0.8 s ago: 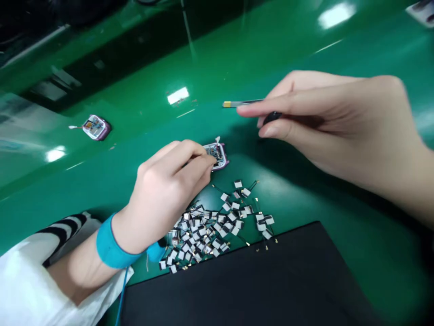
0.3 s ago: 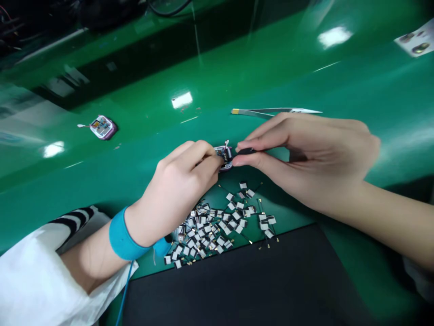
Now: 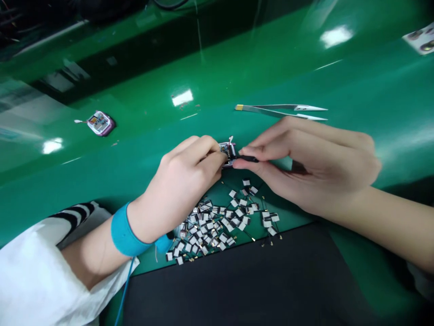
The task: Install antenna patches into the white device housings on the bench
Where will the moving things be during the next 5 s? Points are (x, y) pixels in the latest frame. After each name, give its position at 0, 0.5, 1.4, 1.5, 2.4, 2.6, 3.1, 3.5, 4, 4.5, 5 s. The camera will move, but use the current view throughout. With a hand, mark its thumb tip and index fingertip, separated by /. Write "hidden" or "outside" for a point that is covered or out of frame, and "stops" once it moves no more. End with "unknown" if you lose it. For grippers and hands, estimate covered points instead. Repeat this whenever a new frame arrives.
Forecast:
white and purple device housing: (227, 154) (223, 153) (219, 143) (218, 146) (218, 144) (218, 143) (216, 138) (212, 138) (212, 141) (210, 142) (171, 91)
small black pry tool: (249, 158) (246, 154) (253, 141) (244, 149) (235, 141) (237, 138) (245, 125) (240, 132) (240, 140) hidden hidden
left hand: (222, 163)/(217, 169) (225, 163)/(219, 166) (200, 144)/(228, 92) (204, 153)/(236, 92) (224, 164)/(228, 100) (226, 161)/(226, 101) (228, 157)/(221, 103) (227, 158)/(219, 110) (226, 162)/(220, 115) (224, 160)/(219, 116) (187, 109)/(170, 82)
right hand: (244, 160)/(259, 170) (233, 157)/(258, 166) (229, 146)/(236, 143) (224, 153)/(229, 147) (220, 133)/(229, 138) (220, 132)/(225, 138) (219, 126)/(219, 130) (220, 132)/(223, 135) (222, 139)/(226, 142) (215, 135)/(217, 133) (246, 129)/(232, 119)

